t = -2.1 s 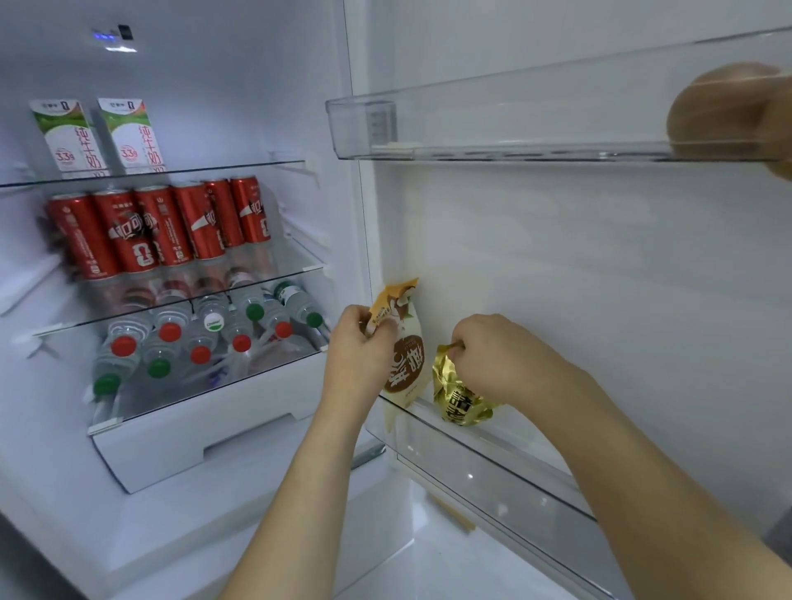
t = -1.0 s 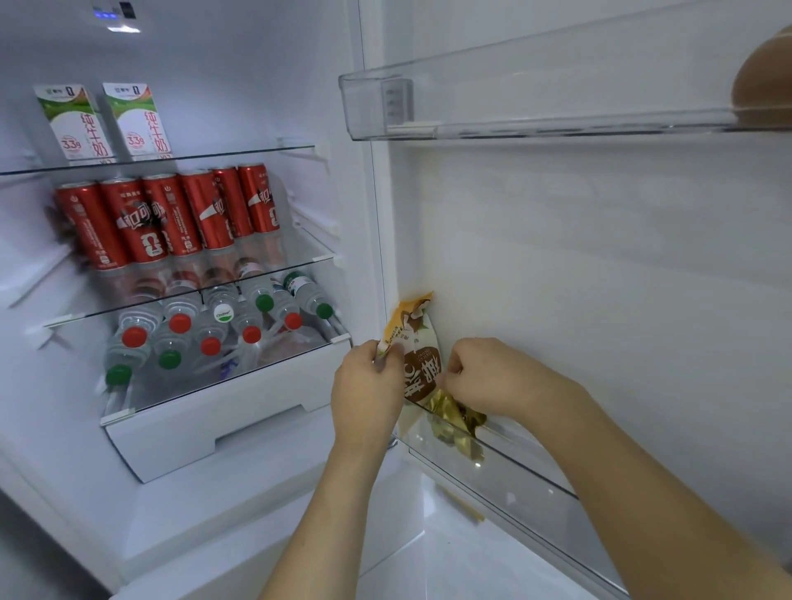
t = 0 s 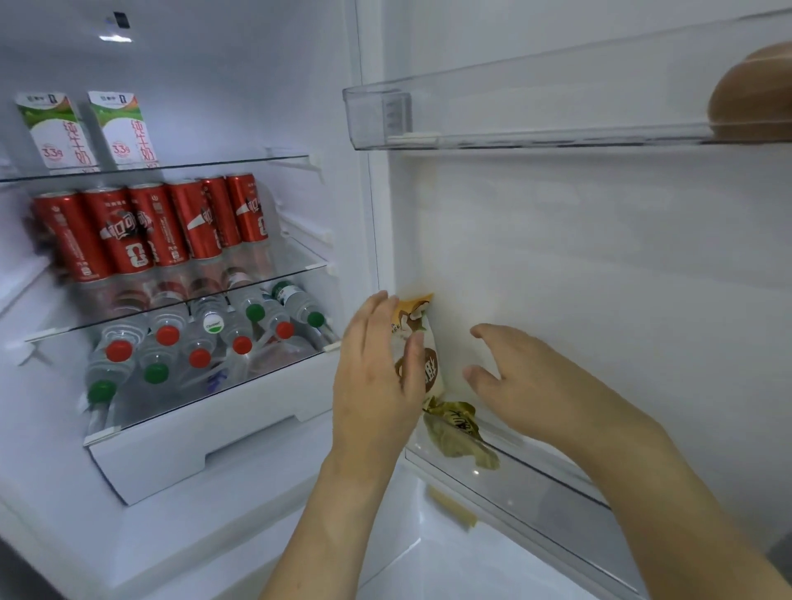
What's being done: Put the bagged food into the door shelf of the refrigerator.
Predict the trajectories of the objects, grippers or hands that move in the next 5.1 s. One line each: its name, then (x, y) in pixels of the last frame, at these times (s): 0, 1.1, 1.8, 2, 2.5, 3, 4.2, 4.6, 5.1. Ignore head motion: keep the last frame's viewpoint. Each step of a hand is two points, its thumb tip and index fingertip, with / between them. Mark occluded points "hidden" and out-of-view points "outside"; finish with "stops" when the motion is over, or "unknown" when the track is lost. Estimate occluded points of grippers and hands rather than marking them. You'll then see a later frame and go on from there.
left hand: (410, 330)/(394, 297) (648, 369)/(649, 320) unknown
right hand: (465, 356)/(469, 319) (715, 430)/(753, 359) unknown

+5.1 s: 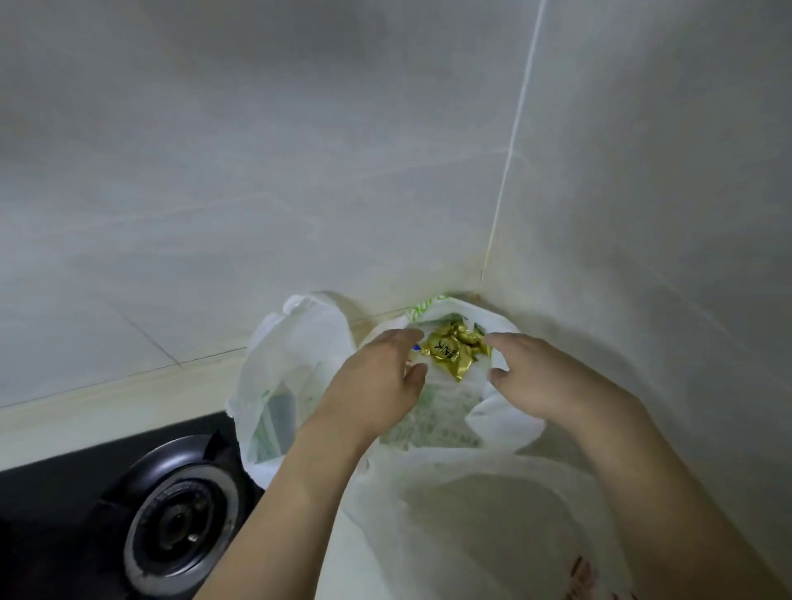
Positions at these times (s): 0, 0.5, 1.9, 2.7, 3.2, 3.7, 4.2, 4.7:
gold foil packet: hidden hidden (416, 358) (111, 512) hidden hidden hidden hidden
gold foil packet: (453, 348) (446, 343) (450, 348) (266, 416) outside hidden hidden hidden
left hand: (422, 358)/(424, 324) (433, 380)/(430, 359) (422, 359)/(400, 348) (124, 509)/(43, 517) unknown
right hand: (495, 362)/(487, 347) (458, 348)/(455, 341) (441, 361)/(449, 352) (264, 452)/(235, 373) outside unknown

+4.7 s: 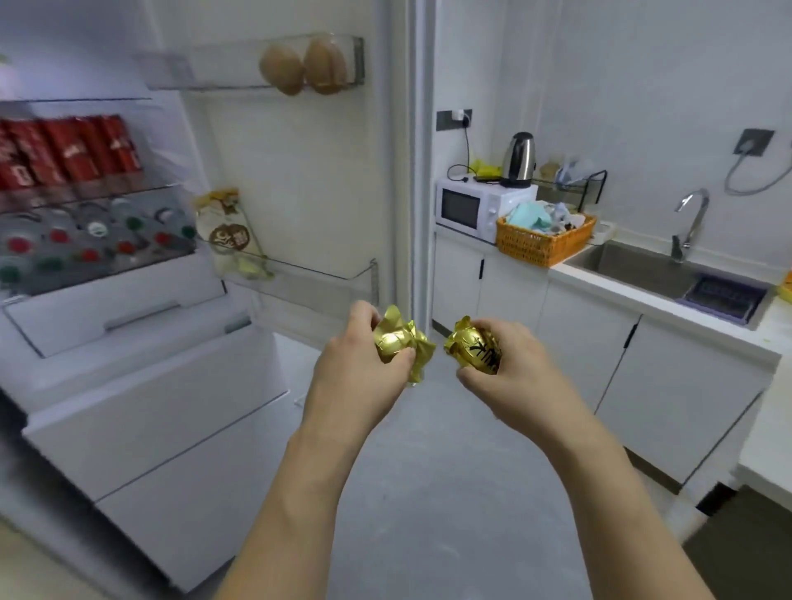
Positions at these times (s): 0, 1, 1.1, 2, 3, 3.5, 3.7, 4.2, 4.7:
gold foil packet: (401, 343) (195, 295) (189, 280) (286, 232) (311, 286) (304, 281) (301, 279) (293, 275) (293, 275)
gold foil packet: (474, 345) (216, 241) (215, 222) (250, 227) (250, 244) stops
left hand: (411, 346)/(384, 328) (163, 272)/(132, 265) (157, 255)/(128, 246) (226, 199)/(217, 186) (250, 225)/(252, 225) (257, 212)/(263, 204) (266, 213)/(275, 199) (294, 220)/(307, 198) (383, 264)/(410, 231)
right hand: (461, 363)/(463, 318) (231, 264)/(231, 230) (230, 245)/(233, 213) (264, 247)/(276, 245) (270, 262)/(275, 256) (272, 247)/(290, 246) (276, 237)/(296, 234) (293, 227)/(327, 199) (382, 282)/(444, 244)

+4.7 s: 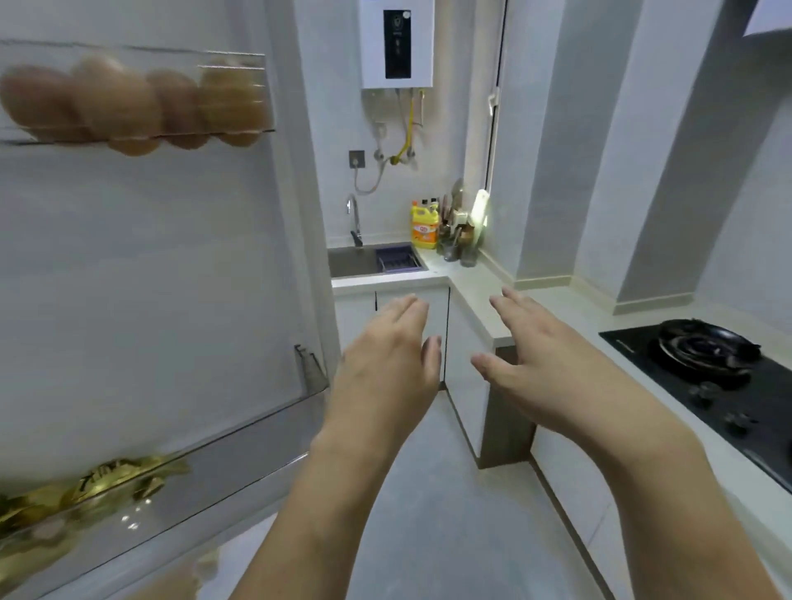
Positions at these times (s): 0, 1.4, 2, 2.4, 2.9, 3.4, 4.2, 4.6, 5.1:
left hand: (440, 330)/(429, 284) outside outside outside outside outside outside outside outside
right hand: (470, 343)/(490, 276) outside outside outside outside outside outside outside outside

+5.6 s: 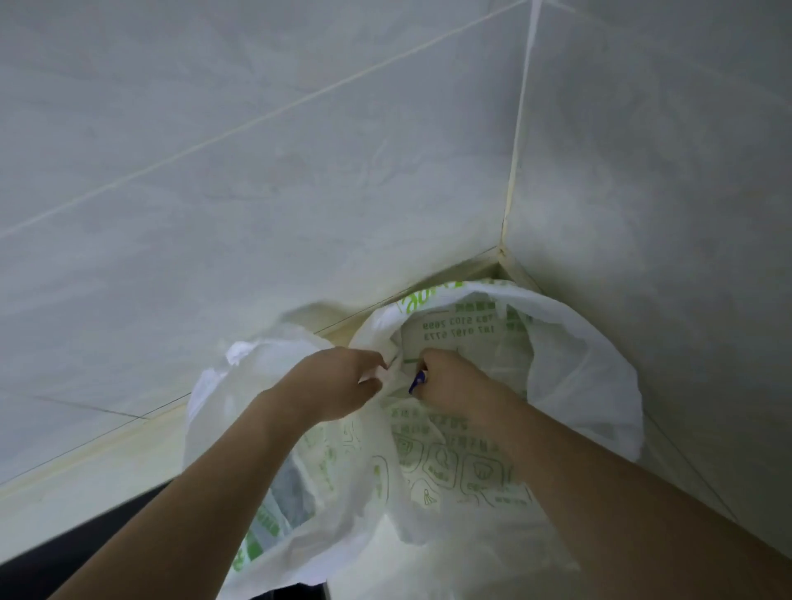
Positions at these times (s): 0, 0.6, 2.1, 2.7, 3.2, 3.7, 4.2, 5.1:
small butter tub with blue label: hidden hidden hidden hidden (300, 332) outside hidden hidden
small butter tub with blue label: (418, 380) (384, 364) (426, 381) (426, 381) (416, 373) outside hidden hidden
left hand: (380, 375)/(387, 367) (342, 356)/(345, 355) (380, 348)/(382, 358) (381, 358)/(394, 343) (297, 357)/(286, 329) outside unknown
right hand: (416, 382)/(423, 380) (389, 359)/(367, 345) (440, 365)/(434, 359) (427, 378)/(427, 365) (405, 384)/(395, 359) outside unknown

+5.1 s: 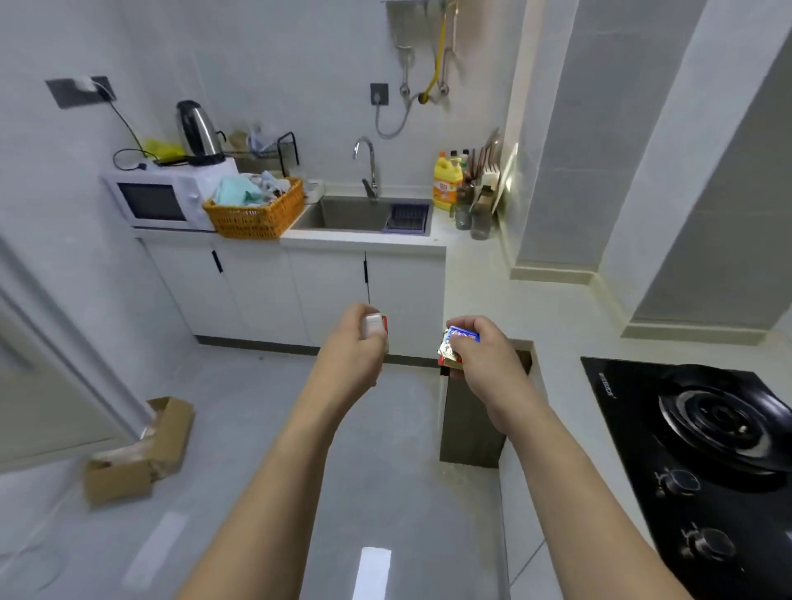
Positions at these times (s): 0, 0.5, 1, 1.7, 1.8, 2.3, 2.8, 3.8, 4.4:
small butter tub with blue label: (375, 325) (157, 372) outside hidden hidden outside outside outside outside
small butter tub with blue label: (457, 345) (261, 349) outside outside outside outside outside outside outside
left hand: (376, 324)/(384, 317) (172, 379)/(180, 360) outside outside outside outside outside outside outside
right hand: (458, 336)/(446, 320) (267, 338)/(251, 330) outside outside outside outside outside outside outside

